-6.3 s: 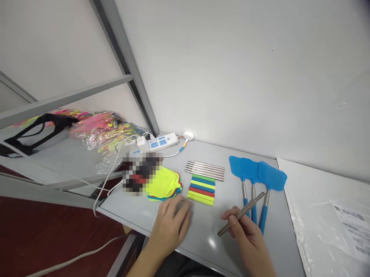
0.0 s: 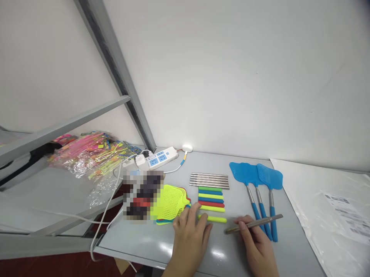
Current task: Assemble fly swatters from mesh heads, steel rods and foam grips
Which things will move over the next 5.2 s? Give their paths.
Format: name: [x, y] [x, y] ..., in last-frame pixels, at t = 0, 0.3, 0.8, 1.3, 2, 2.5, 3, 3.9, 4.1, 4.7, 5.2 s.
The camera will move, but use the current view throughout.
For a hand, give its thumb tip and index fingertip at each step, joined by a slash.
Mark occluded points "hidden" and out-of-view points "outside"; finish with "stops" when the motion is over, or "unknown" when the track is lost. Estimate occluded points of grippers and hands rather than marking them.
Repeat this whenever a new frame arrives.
telescopic steel rod: [254, 224] [250, 222] [250, 222] [263, 227] [271, 249] [264, 265] [256, 267] outside [243, 272] [126, 244] [148, 234]
neon yellow foam grip: [212, 219] [217, 225] [215, 215] [214, 221] [223, 239] [226, 247] [218, 269] [225, 272] [220, 269] [137, 261] [151, 252]
neon yellow mesh swatter head: [169, 202] [169, 202] [169, 202] [169, 202] [169, 202] [169, 202] [169, 202] [169, 202] [169, 202] [169, 205] [209, 217]
left hand: [208, 223]/[208, 218] [211, 227]/[212, 226] [211, 216]/[209, 216] [221, 221]/[223, 219] [229, 249]/[233, 234] [232, 261]/[236, 246] [202, 254]/[206, 238] [218, 257]/[229, 260] [219, 275]/outside [125, 262]/[143, 257] [144, 255]/[159, 247]
right hand: [240, 225]/[235, 222] [238, 222]/[232, 222] [236, 223]/[232, 224] [250, 226]/[242, 227] [267, 247]/[254, 240] [250, 269]/[235, 252] [251, 270]/[247, 257] outside [230, 275]/[230, 263] [174, 227]/[170, 213] [232, 241]/[229, 237]

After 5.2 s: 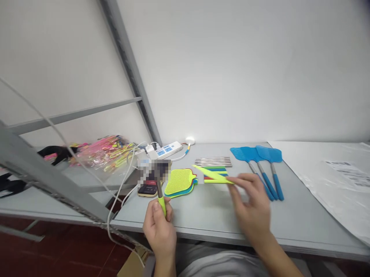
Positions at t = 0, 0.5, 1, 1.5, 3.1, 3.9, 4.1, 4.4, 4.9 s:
telescopic steel rod: [160, 189] [252, 197] [254, 204] [251, 203] [259, 214] [237, 229] [235, 219] [230, 210] [253, 218]
neon yellow foam grip: [163, 206] [230, 208] [229, 212] [227, 211] [225, 216] [197, 231] [171, 216] [143, 204] [154, 208]
neon yellow mesh swatter head: [212, 174] [306, 186] [317, 189] [320, 192] [330, 213] [309, 228] [342, 226] outside outside
left hand: [157, 203]/[169, 202] [238, 206]/[240, 210] [236, 210]/[240, 211] [236, 210]/[238, 209] [221, 207]/[211, 192] [244, 222]/[244, 239] [210, 210]/[214, 226] [168, 195]/[173, 213] [218, 207]/[224, 227]
right hand: [232, 184]/[229, 180] [303, 198]/[303, 188] [310, 200]/[311, 191] [304, 203]/[297, 202] [273, 206]/[268, 217] [261, 216]/[266, 243] [289, 210]/[297, 235] [339, 205]/[352, 233] [300, 210]/[307, 238]

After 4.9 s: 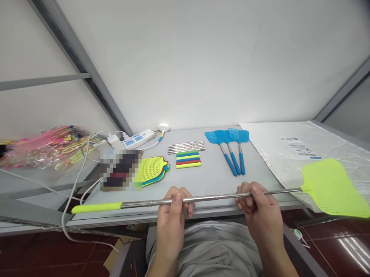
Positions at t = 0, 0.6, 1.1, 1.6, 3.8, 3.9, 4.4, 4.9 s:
telescopic steel rod: [211, 198] [201, 203] [189, 199] [223, 196] [214, 180] [207, 182] [216, 184] [207, 190]
neon yellow foam grip: [97, 208] [96, 210] [58, 207] [48, 220] hidden [98, 181] [94, 184] [92, 193]
neon yellow mesh swatter head: [334, 188] [325, 191] [327, 188] hidden outside outside [366, 182] [341, 182]
left hand: [178, 193]/[184, 210] [195, 195]/[201, 213] [161, 190]/[163, 213] [164, 191]/[172, 212] [136, 177]/[145, 182] [136, 179]/[145, 181] [158, 183]/[166, 183] [168, 189]/[173, 189]
right hand: [250, 184]/[254, 206] [231, 190]/[234, 212] [248, 186]/[256, 206] [290, 175]/[290, 196] [291, 175]/[276, 178] [291, 176]/[276, 178] [287, 179]/[276, 184] [266, 184]/[253, 186]

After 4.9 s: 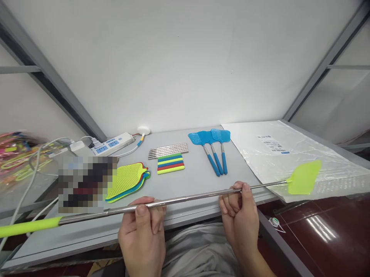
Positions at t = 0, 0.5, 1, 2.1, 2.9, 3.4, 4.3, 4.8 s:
telescopic steel rod: [188, 198] [173, 196] [171, 198] [156, 208] [149, 203] [139, 217] [197, 191] [202, 194]
neon yellow foam grip: [26, 227] [27, 222] [32, 219] [38, 235] [31, 229] [1, 255] [97, 211] [107, 217]
neon yellow mesh swatter head: [304, 178] [292, 173] [297, 178] [268, 179] [257, 181] [250, 188] [278, 178] [280, 177]
left hand: [143, 203]/[149, 202] [111, 203]/[121, 202] [113, 203]/[120, 202] [136, 206]/[144, 208] [135, 200]/[144, 202] [138, 210]/[153, 213] [63, 215]/[92, 207] [64, 212]/[104, 209]
right hand: [246, 183]/[234, 187] [268, 172]/[253, 175] [268, 177]/[249, 175] [234, 191]/[213, 179] [251, 180]/[251, 175] [244, 186]/[242, 190] [269, 179]/[276, 180] [273, 179]/[278, 182]

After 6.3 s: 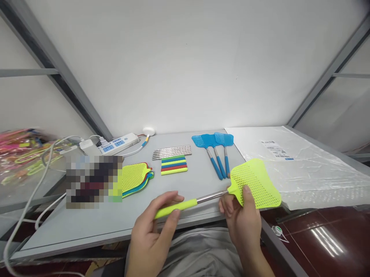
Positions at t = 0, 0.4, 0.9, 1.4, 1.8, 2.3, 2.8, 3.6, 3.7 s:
telescopic steel rod: [210, 197] [228, 194] [239, 166] [217, 145] [213, 145] [210, 146] [211, 150] [207, 148] [207, 148]
neon yellow foam grip: [175, 208] [200, 212] [232, 181] [219, 169] stops
neon yellow mesh swatter head: [255, 185] [271, 171] [260, 130] [216, 125] [209, 134] [206, 136] [205, 137] [201, 138] [201, 138]
left hand: [175, 207]/[174, 196] [200, 213]/[202, 212] [238, 180]/[236, 191] [219, 149]/[217, 157] [218, 152]/[213, 156] [218, 154]/[213, 158] [215, 150]/[209, 158] [215, 154]/[210, 159] [214, 154]/[210, 159]
right hand: [246, 185]/[232, 189] [237, 187]/[229, 179] [244, 184]/[237, 169] [229, 187]/[222, 180] [228, 189]/[220, 181] [228, 188]/[220, 183] [236, 170]/[230, 170] [226, 163]/[226, 164] [225, 163]/[225, 164]

